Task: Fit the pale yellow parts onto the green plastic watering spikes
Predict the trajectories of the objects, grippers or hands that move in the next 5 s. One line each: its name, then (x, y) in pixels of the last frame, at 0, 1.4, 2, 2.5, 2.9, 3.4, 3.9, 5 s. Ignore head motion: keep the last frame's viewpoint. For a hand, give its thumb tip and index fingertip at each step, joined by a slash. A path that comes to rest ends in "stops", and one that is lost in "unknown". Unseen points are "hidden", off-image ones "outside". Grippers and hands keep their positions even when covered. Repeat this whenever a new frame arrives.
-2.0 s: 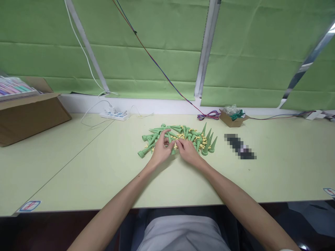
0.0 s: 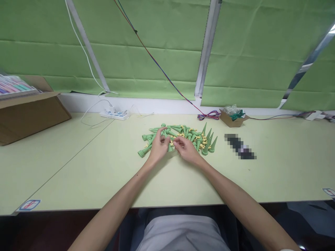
left hand: (170, 136)/(168, 128) (173, 139)/(176, 138) stops

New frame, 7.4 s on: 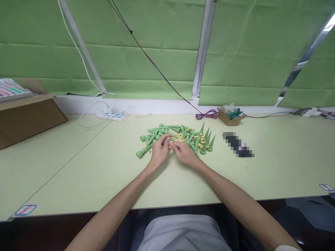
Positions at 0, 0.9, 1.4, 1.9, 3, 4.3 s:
left hand: (171, 138)/(173, 138) (169, 138)/(173, 137) (168, 138)/(173, 134) (169, 137)/(170, 129) (168, 143)/(172, 144) (167, 136)/(173, 135)

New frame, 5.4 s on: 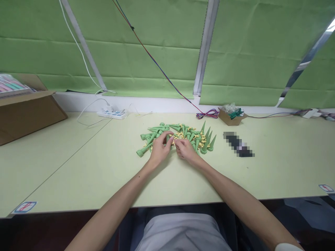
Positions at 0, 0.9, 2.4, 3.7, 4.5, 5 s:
green plastic watering spike: (169, 139) (168, 141) (173, 142) (178, 146) (181, 143) (182, 137)
left hand: (173, 137)/(175, 136) (173, 138)/(175, 137) (177, 146)/(174, 129) (179, 152)/(180, 139) (177, 148)/(178, 148) (177, 148)/(178, 151)
right hand: (172, 138)/(181, 146) (172, 139)/(180, 147) (175, 139)/(178, 143) (180, 135)/(180, 143) (184, 133)/(181, 136) (187, 131)/(183, 133)

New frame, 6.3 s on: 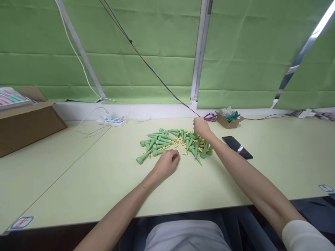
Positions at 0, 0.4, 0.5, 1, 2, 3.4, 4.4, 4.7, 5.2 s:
left hand: (178, 157)/(180, 161) (178, 157)/(179, 161) (178, 157)/(179, 161) (179, 157)/(179, 161) (176, 156)/(177, 159) (167, 151)/(168, 155) (168, 145)/(169, 148) stops
right hand: (196, 124)/(195, 124) (196, 126)/(193, 126) (196, 126)/(194, 126) (198, 127)/(195, 125) (178, 140)/(178, 141) (181, 150)/(176, 153) (173, 143)/(174, 142) stops

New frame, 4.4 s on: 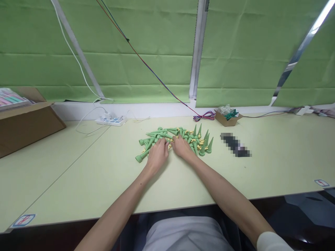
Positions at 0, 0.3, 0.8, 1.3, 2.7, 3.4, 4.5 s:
green plastic watering spike: hidden hidden hidden hidden (153, 141) (171, 152) (169, 151)
small pale yellow valve: hidden hidden hidden hidden (163, 148) (172, 142) (172, 142)
left hand: (167, 143)/(168, 147) (168, 144)/(169, 147) (167, 144)/(169, 147) (169, 144)/(170, 148) (148, 131)/(150, 135) (171, 141)/(169, 145) (169, 142)/(169, 144)
right hand: (172, 142)/(173, 140) (171, 142)/(173, 140) (173, 143)/(172, 142) (175, 140)/(175, 137) (168, 152)/(167, 153) (175, 143)/(173, 144) (173, 148)/(173, 147)

